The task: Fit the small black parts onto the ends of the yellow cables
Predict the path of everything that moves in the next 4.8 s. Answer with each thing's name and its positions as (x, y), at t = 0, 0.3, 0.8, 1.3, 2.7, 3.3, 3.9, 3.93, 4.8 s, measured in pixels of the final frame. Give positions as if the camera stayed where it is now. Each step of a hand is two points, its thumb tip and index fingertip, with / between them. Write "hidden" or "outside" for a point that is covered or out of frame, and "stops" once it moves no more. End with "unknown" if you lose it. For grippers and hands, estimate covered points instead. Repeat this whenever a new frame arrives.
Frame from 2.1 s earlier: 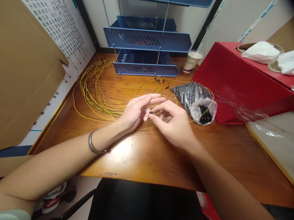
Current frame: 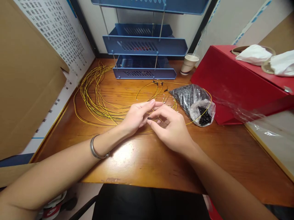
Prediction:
small black part: (149, 118) (150, 117) (150, 118) (150, 116) (150, 110) (156, 99) (164, 110) (164, 109) (165, 112)
thin yellow cable: (152, 111) (153, 110) (153, 111) (153, 109) (155, 103) (155, 95) (160, 106) (160, 106) (163, 106)
left hand: (158, 100)/(163, 105) (155, 98)/(164, 105) (160, 99)/(165, 106) (146, 97)/(163, 107) (160, 92)/(167, 99) (156, 83)/(162, 90) (157, 102)/(160, 99) (156, 102)/(160, 99) (160, 108)/(161, 107)
right hand: (151, 120)/(149, 121) (152, 120)/(150, 120) (152, 120)/(149, 120) (152, 119)/(149, 119) (153, 112)/(150, 111) (155, 102)/(155, 99) (164, 112)/(164, 110) (164, 112)/(164, 110) (166, 114)/(166, 113)

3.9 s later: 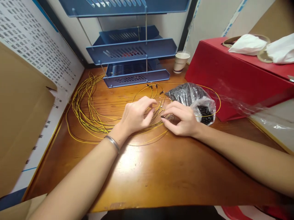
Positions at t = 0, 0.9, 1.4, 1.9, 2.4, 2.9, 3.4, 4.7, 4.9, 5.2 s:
left hand: (153, 110)/(157, 106) (158, 115)/(159, 113) (156, 113)/(158, 114) (158, 113)/(157, 115) (157, 113)/(157, 114) (154, 110)/(155, 110) stops

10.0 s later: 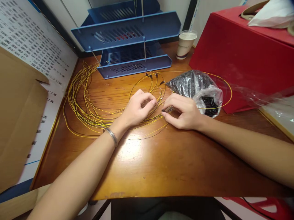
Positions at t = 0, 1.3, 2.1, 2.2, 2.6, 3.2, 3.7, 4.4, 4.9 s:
left hand: (155, 101)/(155, 106) (158, 100)/(150, 110) (160, 105)/(155, 110) (160, 105)/(155, 110) (160, 105)/(157, 109) (158, 106)/(158, 108) (156, 105)/(157, 108) (156, 105)/(154, 106) (158, 106)/(160, 102)

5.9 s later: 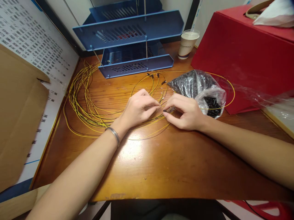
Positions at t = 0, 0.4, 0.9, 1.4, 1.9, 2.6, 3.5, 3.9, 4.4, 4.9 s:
small black part: (164, 111) (164, 111) (164, 111) (165, 111) (165, 104) (163, 104) (156, 100) stops
thin yellow cable: (161, 106) (161, 105) (161, 105) (161, 105) (162, 104) (162, 102) stops
left hand: (158, 106)/(159, 108) (157, 105)/(159, 108) (159, 106)/(158, 105) (159, 105)/(159, 107) (162, 106)/(159, 108) (163, 105)/(165, 104) (158, 99)/(156, 99) (156, 99)/(155, 99) (156, 100)/(156, 98) (156, 101)/(157, 99)
right hand: (166, 113)/(165, 113) (165, 113)/(165, 113) (165, 113)/(165, 113) (166, 113)/(165, 113) (166, 106)/(165, 106) (165, 107)/(159, 101) (170, 101)/(164, 99) (168, 104)/(161, 102) (167, 104)/(162, 97) (167, 103)/(165, 103)

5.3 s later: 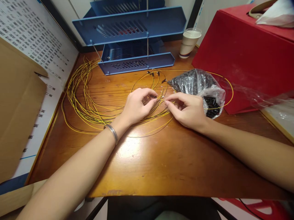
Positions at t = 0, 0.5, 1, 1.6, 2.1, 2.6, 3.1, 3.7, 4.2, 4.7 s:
small black part: (156, 97) (157, 99) (156, 98) (156, 99) (156, 100) (156, 101) (157, 101) stops
left hand: (156, 99)/(157, 98) (157, 102)/(158, 100) (156, 101)/(157, 99) (155, 101)/(156, 100) (155, 102)/(157, 100) (155, 103)/(157, 101) (156, 104)/(158, 103) stops

